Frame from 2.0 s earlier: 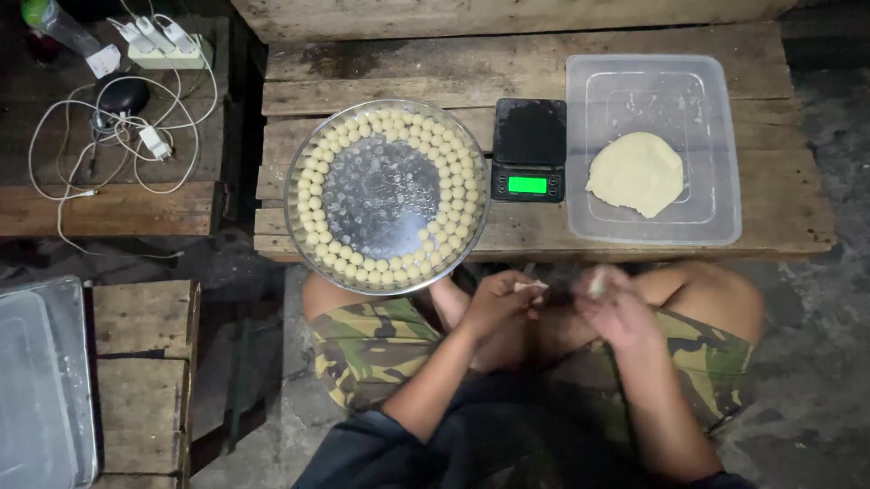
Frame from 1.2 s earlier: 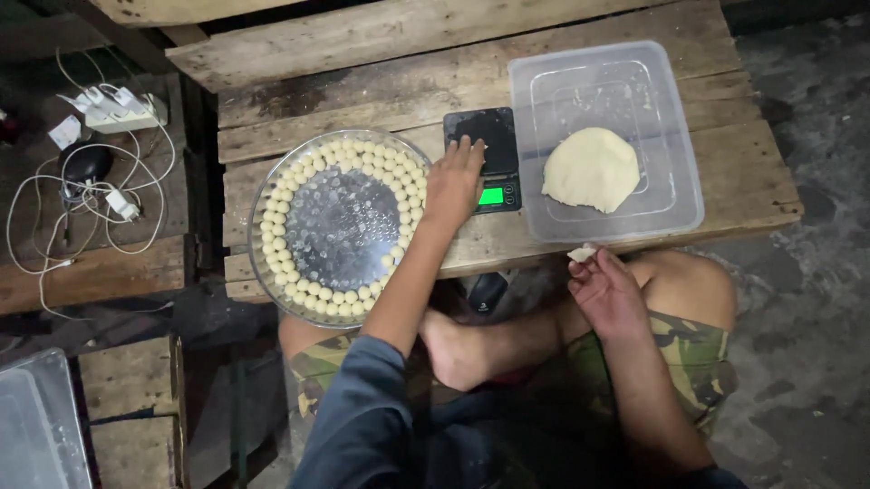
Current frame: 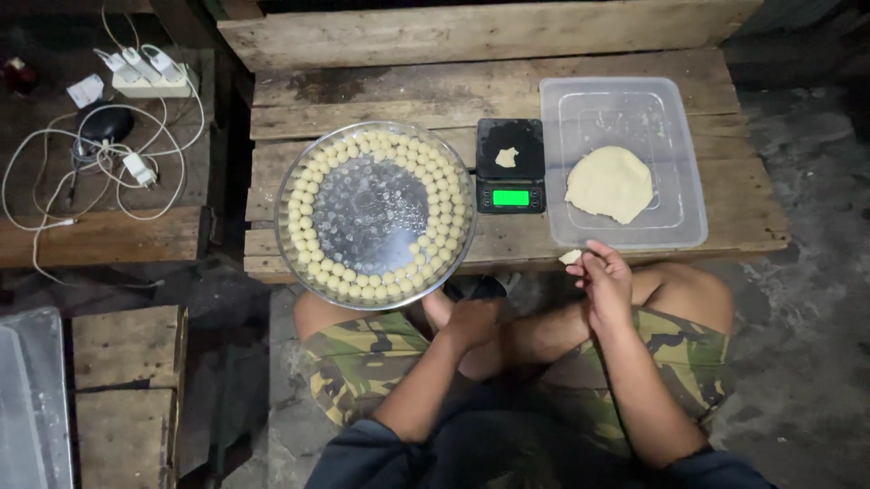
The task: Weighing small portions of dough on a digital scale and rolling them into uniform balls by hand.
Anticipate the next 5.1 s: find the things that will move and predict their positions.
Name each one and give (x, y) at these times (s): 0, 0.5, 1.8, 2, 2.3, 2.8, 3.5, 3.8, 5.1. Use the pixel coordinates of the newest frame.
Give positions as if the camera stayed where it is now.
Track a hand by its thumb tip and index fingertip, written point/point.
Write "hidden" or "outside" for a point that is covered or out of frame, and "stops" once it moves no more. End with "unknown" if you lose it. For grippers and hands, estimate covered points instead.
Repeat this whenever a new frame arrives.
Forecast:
left hand: (496, 320)/(488, 322) (500, 324)/(496, 319) (450, 295)/(482, 286) (503, 309)/(528, 287) (509, 328)/(525, 302) (535, 352)/(551, 306) (488, 330)/(523, 304) (484, 343)/(507, 302) (435, 321)/(430, 321)
right hand: (587, 256)/(592, 242) (581, 210)/(595, 186) (486, 330)/(475, 310) (509, 311)/(524, 276) (495, 359)/(518, 313) (547, 332)/(553, 284) (505, 369)/(520, 308) (500, 374)/(511, 303) (540, 311)/(553, 252)

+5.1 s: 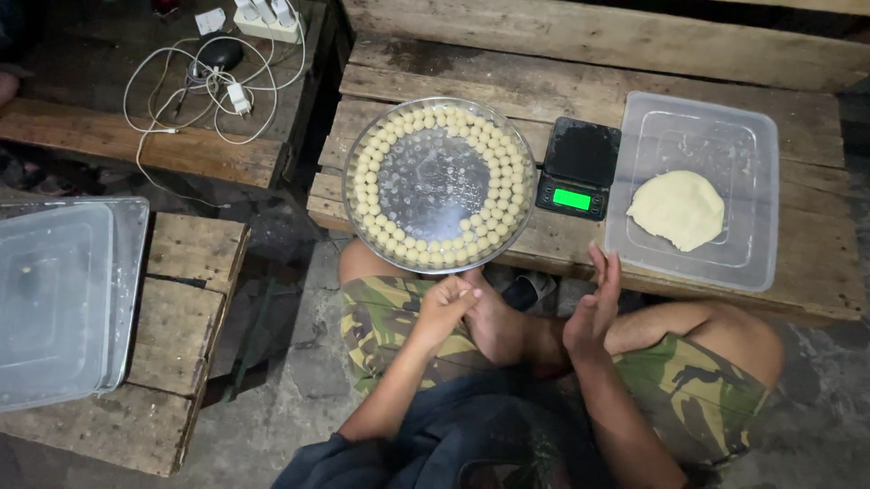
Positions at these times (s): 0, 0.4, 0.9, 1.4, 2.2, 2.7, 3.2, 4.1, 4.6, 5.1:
small dough portion: hidden (438, 221) hidden hidden (459, 234) stops
small dough portion: hidden hidden hidden hidden hidden hidden hidden (758, 230) (604, 282) (568, 291)
left hand: (479, 292)/(473, 292) (451, 226)/(437, 230) (455, 221)/(455, 222) (488, 238)/(485, 221) (641, 266)/(638, 253) (644, 260)/(637, 251) (647, 260)/(636, 251) (647, 262)/(634, 249) (600, 292)/(606, 284) (564, 297)/(565, 294)
right hand: (591, 301)/(617, 251) (587, 293)/(608, 249) (588, 291)/(606, 248) (654, 272)/(680, 244) (665, 221)/(670, 209) (667, 214)/(672, 200) (668, 228)/(672, 217) (753, 240)/(758, 241) (603, 288)/(611, 283) (574, 290)/(575, 284)

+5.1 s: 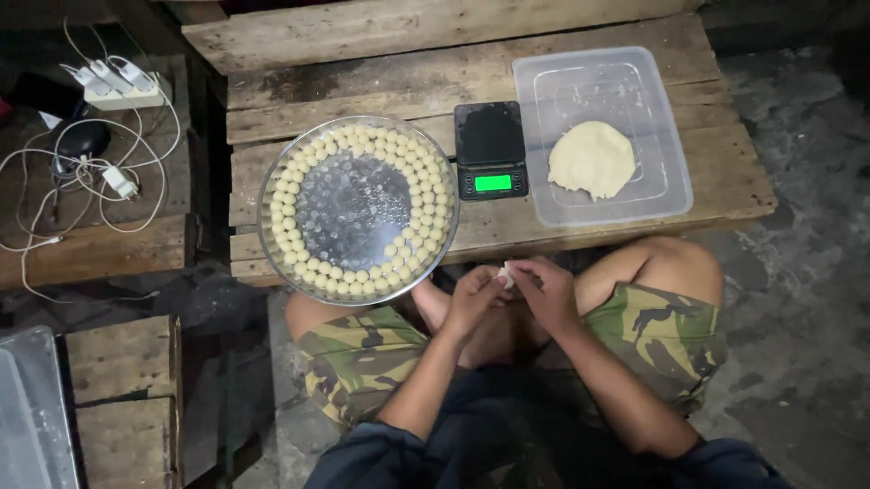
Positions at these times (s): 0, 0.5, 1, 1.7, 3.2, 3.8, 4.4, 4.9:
small dough portion: (506, 276) (498, 280) (501, 279) (503, 271) (479, 141) stops
left hand: (506, 280)/(507, 277) (507, 288)/(500, 276) (501, 280)/(505, 270) (502, 277)/(497, 277) (503, 280)/(502, 273) (508, 282)/(499, 285) (497, 269)/(506, 275) (494, 267)/(503, 282)
right hand: (511, 272)/(510, 266) (510, 284)/(504, 270) (504, 287)/(508, 275) (508, 281)/(507, 273) (490, 142)/(495, 140) (511, 294)/(505, 275) (511, 277)/(509, 267) (505, 272)/(504, 265)

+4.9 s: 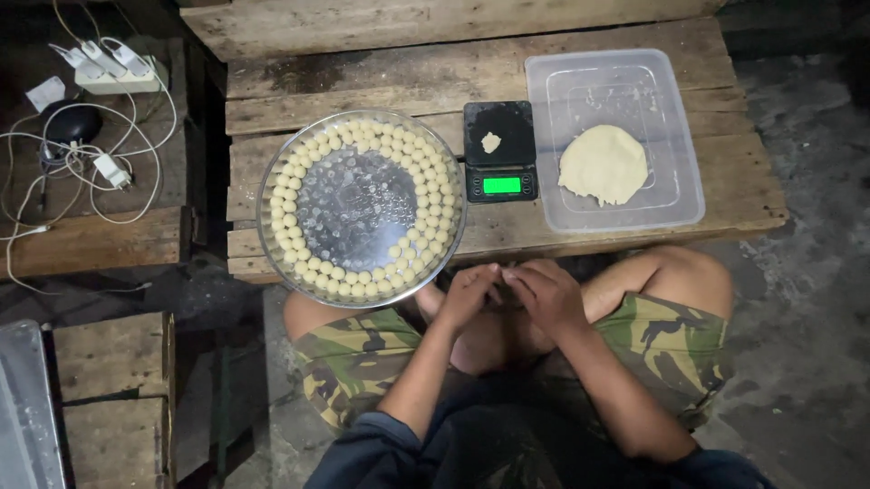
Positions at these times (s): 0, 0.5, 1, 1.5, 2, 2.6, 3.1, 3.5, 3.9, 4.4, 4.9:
left hand: (496, 270)/(504, 285) (501, 280)/(502, 284) (500, 286)/(499, 286) (511, 282)/(509, 285) (499, 269)/(513, 275) (505, 278)/(509, 280) (507, 289)/(505, 278) (505, 292)/(501, 279) (450, 259)/(484, 264) (499, 315)/(513, 291) (488, 339)/(503, 302)
right hand: (508, 278)/(508, 269) (505, 283)/(508, 277) (509, 159)/(509, 165) (504, 139)/(511, 145) (498, 282)/(499, 269) (587, 175)/(592, 175) (517, 151)/(528, 138) (479, 151)/(481, 139) (464, 292)/(464, 286) (488, 332)/(490, 278) (487, 448)/(473, 333)

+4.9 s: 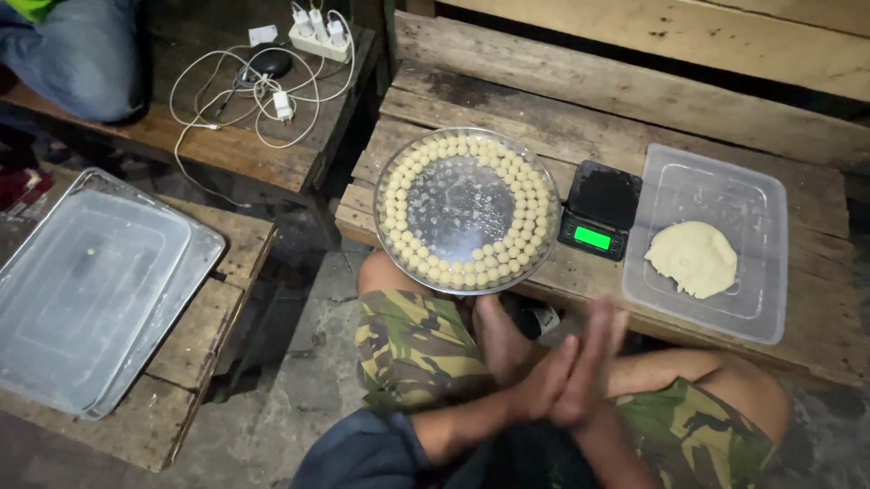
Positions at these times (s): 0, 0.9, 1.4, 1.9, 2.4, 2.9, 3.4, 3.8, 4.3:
left hand: (573, 346)/(596, 321) (590, 351)/(612, 326) (594, 359)/(615, 344) (570, 363)/(597, 347) (514, 316)/(518, 305) (478, 247)/(462, 251) (485, 250)/(485, 238) (544, 295)/(546, 265) (652, 310)/(652, 301)
right hand: (566, 417)/(586, 317) (575, 395)/(607, 324) (562, 385)/(595, 333) (520, 398)/(548, 343) (612, 363)/(660, 307) (671, 335)/(685, 301) (671, 318)/(693, 299) (683, 295)/(708, 272) (672, 267)/(686, 255)

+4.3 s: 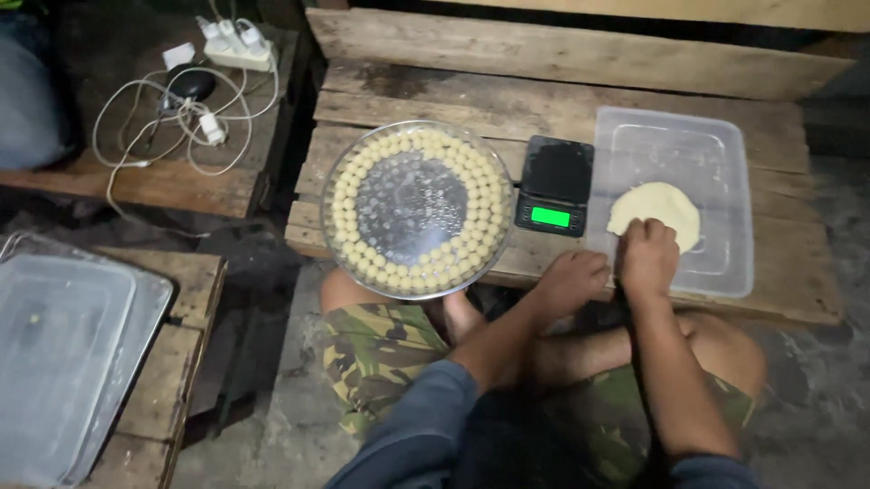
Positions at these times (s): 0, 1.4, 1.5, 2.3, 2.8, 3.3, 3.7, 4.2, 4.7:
small dough portion: hidden (665, 240) (654, 248) (512, 318) (518, 317) (547, 272) (570, 165) (555, 180) (555, 180)
left hand: (607, 284)/(606, 274) (600, 270)/(601, 266) (599, 273)/(600, 267) (509, 327)/(513, 312) (515, 320)/(513, 311) (510, 308)/(509, 292) (520, 322)/(518, 304) (528, 334)/(527, 320) (527, 333)/(529, 320)
right hand: (623, 236)/(634, 222) (664, 244)/(669, 234) (660, 258)/(668, 243) (519, 331)/(531, 298) (517, 324)/(521, 312) (553, 270)/(555, 273) (569, 175)/(573, 164) (614, 276)/(620, 265) (602, 281)/(606, 271)

